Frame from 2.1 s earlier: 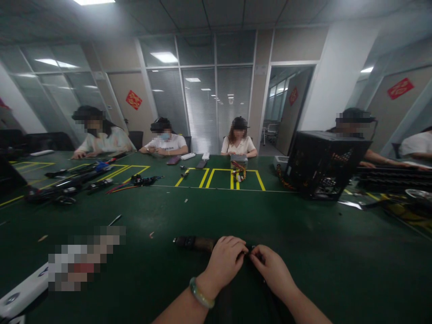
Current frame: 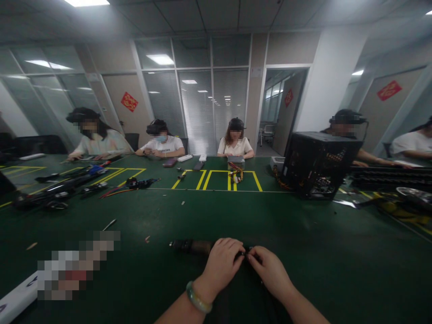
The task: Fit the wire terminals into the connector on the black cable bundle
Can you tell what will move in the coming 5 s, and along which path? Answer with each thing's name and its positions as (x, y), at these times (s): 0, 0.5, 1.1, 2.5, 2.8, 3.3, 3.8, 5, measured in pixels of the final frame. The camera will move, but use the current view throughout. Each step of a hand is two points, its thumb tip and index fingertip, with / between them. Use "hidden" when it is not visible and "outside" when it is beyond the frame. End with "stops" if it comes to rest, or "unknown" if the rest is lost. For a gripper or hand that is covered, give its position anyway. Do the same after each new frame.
left hand: (242, 256)/(246, 253) (242, 257)/(246, 252) (240, 257)/(246, 256) (239, 255)/(247, 255) (239, 256)/(247, 256) (238, 255)/(243, 232) (240, 256)/(245, 254) (241, 258)/(245, 255)

